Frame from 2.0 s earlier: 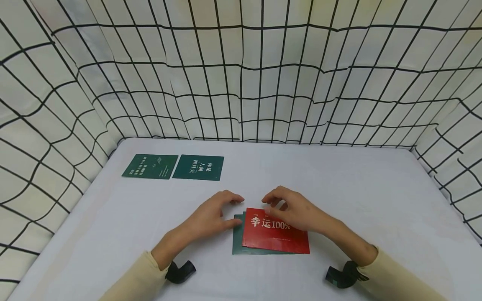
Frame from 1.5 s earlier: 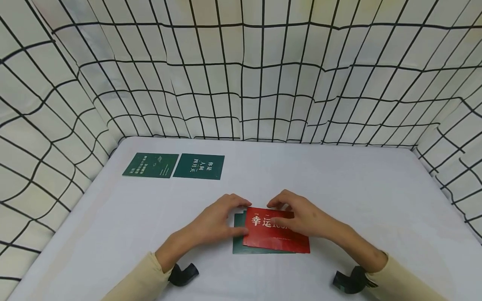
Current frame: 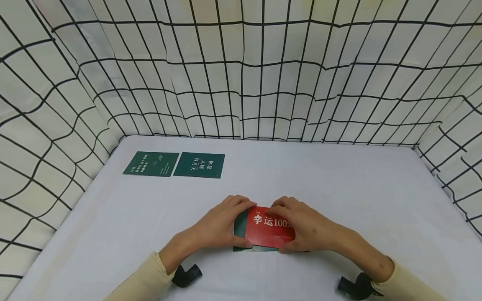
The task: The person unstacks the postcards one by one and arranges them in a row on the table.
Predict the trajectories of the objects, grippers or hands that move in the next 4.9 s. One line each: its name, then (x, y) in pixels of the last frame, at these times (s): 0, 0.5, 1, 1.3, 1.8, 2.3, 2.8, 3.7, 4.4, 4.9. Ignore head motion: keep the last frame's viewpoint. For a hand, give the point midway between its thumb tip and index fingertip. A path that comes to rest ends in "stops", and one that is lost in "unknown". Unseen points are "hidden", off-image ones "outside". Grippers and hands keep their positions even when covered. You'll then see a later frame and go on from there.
red postcard with 幸运100% text: (276, 228) (276, 226) (275, 224) (275, 223) (271, 215) (268, 210) (263, 205) (258, 196) (254, 188) (253, 185)
left hand: (246, 224) (246, 222) (245, 220) (245, 218) (247, 213) (248, 209) (243, 205) (241, 196) (238, 188) (237, 186)
right hand: (263, 232) (263, 230) (264, 227) (263, 226) (262, 220) (258, 215) (259, 211) (257, 202) (253, 195) (252, 192)

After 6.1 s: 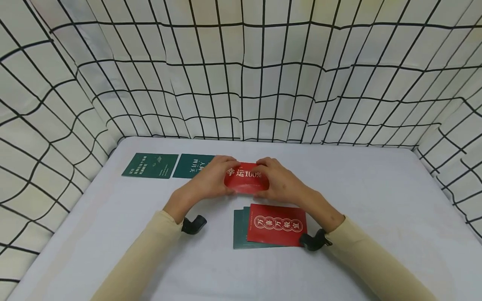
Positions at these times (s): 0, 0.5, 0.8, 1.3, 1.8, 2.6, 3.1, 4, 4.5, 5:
right hand: (243, 184) (243, 179) (245, 177) (246, 175) stops

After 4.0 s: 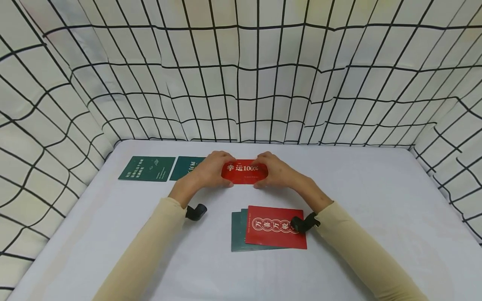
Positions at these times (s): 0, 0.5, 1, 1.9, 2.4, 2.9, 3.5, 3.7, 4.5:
left hand: (225, 173) (225, 172) (226, 171) (238, 185) (239, 191) (242, 197) (243, 203) (244, 206) (250, 218)
right hand: (243, 175) (243, 175) (243, 174) (253, 177) (258, 184) (260, 192) (262, 204) (264, 207) (268, 223)

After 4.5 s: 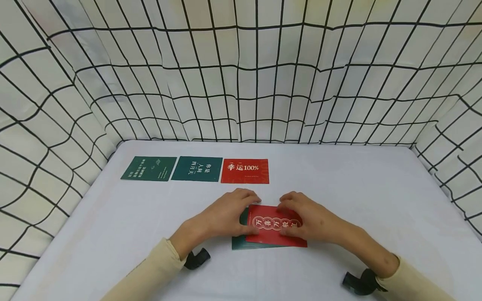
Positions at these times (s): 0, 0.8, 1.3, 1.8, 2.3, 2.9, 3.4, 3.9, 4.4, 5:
red postcard with coin pattern: (276, 226) (275, 226) (276, 225) (276, 221) (277, 217) (279, 208) (281, 201) (284, 197) (285, 192) (286, 190)
left hand: (250, 217) (251, 224) (252, 223) (252, 221) (252, 216) (254, 209) (260, 201) (268, 196) (269, 194) (268, 191)
right hand: (268, 222) (268, 233) (269, 232) (268, 228) (271, 225) (274, 215) (277, 209) (279, 205) (280, 200) (282, 196)

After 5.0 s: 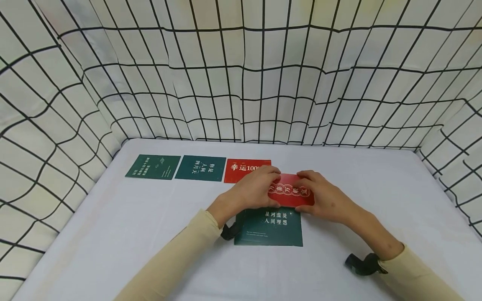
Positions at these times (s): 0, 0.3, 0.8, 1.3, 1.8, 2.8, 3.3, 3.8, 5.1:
red postcard with coin pattern: (289, 191) (290, 189) (292, 185) (293, 180) (295, 177) stops
left hand: (271, 192) (272, 190) (275, 184) (275, 178) (270, 175) stops
right hand: (285, 197) (286, 195) (288, 191) (289, 183) (293, 179) stops

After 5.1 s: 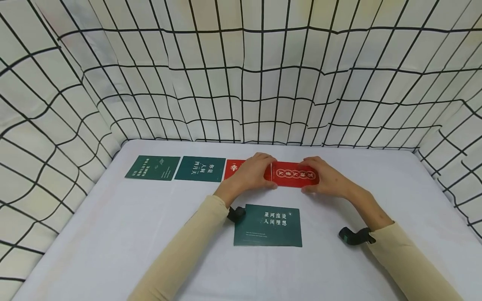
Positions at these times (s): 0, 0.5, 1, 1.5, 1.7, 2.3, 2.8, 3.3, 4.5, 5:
left hand: (267, 173) (264, 175) (263, 179) (258, 186) (257, 188) (253, 196) (251, 203) (252, 210) (248, 224) (248, 223)
right hand: (291, 177) (289, 173) (286, 180) (283, 188) (280, 192) (277, 200) (273, 208) (272, 217) (268, 234) (267, 231)

